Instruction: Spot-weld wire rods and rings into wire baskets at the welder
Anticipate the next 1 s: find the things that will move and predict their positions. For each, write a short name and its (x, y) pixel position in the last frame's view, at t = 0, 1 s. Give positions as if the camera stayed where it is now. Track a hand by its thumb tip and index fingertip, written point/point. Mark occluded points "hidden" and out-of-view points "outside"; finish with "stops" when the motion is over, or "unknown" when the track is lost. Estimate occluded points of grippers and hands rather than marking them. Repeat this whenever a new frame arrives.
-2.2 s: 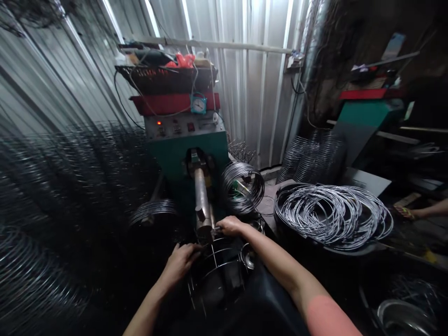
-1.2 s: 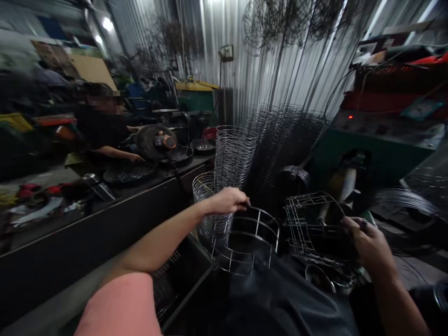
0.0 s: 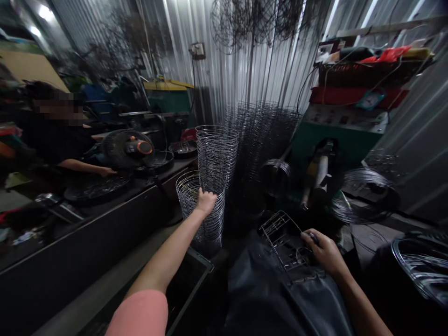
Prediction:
right hand: (300, 234)/(301, 240) (397, 275)/(391, 273)

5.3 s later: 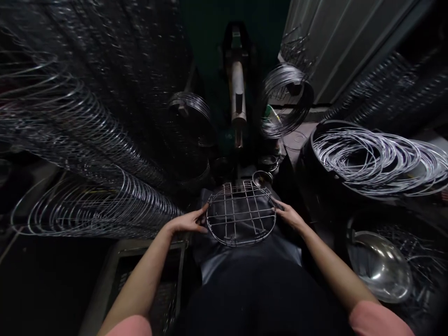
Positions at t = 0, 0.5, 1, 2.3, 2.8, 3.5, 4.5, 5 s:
wire grid basket frame: (241, 214) (243, 214) (243, 214) (241, 213) (241, 214) (242, 213) (248, 215) (249, 200)
left hand: (210, 230)/(211, 205) (220, 238)/(208, 204) (214, 234)/(200, 201) (211, 205)/(210, 195) (212, 204)/(213, 195) (213, 211)/(204, 185) (257, 194)/(256, 192) (254, 189)/(254, 188)
right hand: (271, 208)/(269, 198) (272, 209)/(270, 199) (273, 209)/(270, 199) (273, 195)/(270, 188) (274, 200)/(272, 192) (284, 193)/(282, 189) (286, 161)/(286, 164) (280, 137)/(280, 139)

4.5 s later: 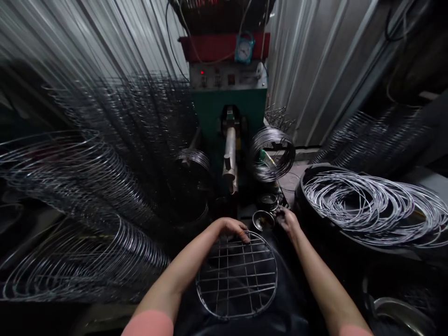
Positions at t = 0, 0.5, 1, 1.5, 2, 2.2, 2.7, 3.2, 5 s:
wire grid basket frame: (237, 275) (239, 254) (233, 284) (233, 280) (229, 277) (232, 276) (233, 274) (231, 275) (229, 288)
thin wire ring: hidden (273, 161) (279, 167) (293, 181) (230, 269) (234, 270) (234, 270) (232, 272) (229, 283)
left hand: (248, 245)/(249, 242) (246, 239)/(247, 236) (248, 246)/(247, 243) (209, 205)/(221, 203) (192, 260)/(193, 248) (199, 268)/(202, 255) (201, 267)/(206, 254) (199, 280)/(202, 262) (239, 251)/(244, 238)
right hand: (278, 205)/(279, 208) (271, 181)/(271, 183) unknown

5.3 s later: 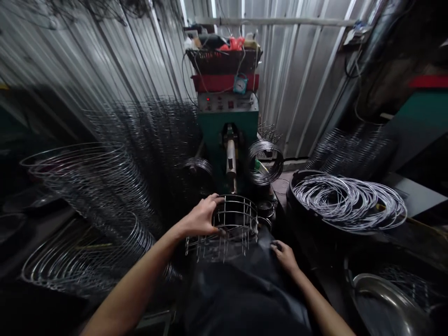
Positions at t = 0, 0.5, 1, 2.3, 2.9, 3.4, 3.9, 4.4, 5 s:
wire grid basket frame: (225, 227) (225, 220) (228, 212) (228, 200) (225, 198) (224, 196) (225, 204) (232, 215) (232, 210)
left hand: (224, 234)/(225, 201) (227, 231)/(228, 205) (226, 224)/(227, 200) unknown
right hand: (270, 243)/(269, 242) (237, 225)/(235, 226) (236, 222)/(232, 219) (234, 205)/(231, 203) (245, 204)/(245, 202) (268, 225)/(268, 225) (252, 231)/(248, 232) (236, 220)/(231, 218) (241, 221)/(233, 218)

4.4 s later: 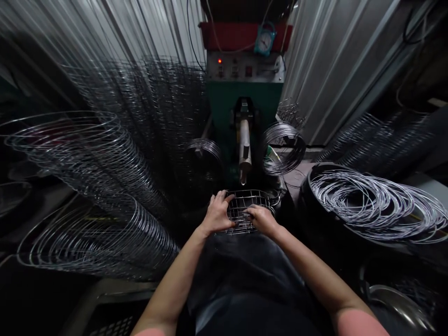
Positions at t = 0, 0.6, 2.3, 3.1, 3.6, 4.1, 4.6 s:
wire grid basket frame: (243, 212) (243, 207) (238, 190) (241, 201) (243, 211) (243, 208) (243, 201)
left hand: (234, 222)/(233, 195) (236, 217)/(235, 191) (237, 188)/(231, 170) unknown
right hand: (246, 216)/(240, 213) (251, 217)/(243, 213) (274, 229)/(273, 226) (272, 232)/(267, 225) (249, 216)/(241, 213) (250, 217)/(241, 214) (248, 205)/(242, 203)

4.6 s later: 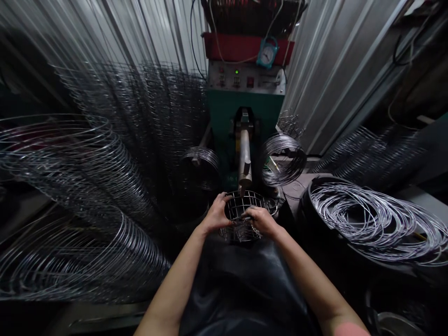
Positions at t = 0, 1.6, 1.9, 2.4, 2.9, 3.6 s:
wire grid basket frame: (242, 216) (234, 196) (235, 218) (238, 226) (240, 221) (240, 217)
left hand: (236, 224)/(233, 197) (228, 214)/(211, 193) (228, 229)/(218, 202) (230, 233)/(234, 205) (234, 226)/(236, 200) (234, 218)/(235, 194)
right hand: (247, 220)/(241, 218) (273, 251)/(272, 249) (255, 242)/(248, 243) (243, 234)/(236, 226) (248, 228)/(239, 223) (246, 218)/(238, 214)

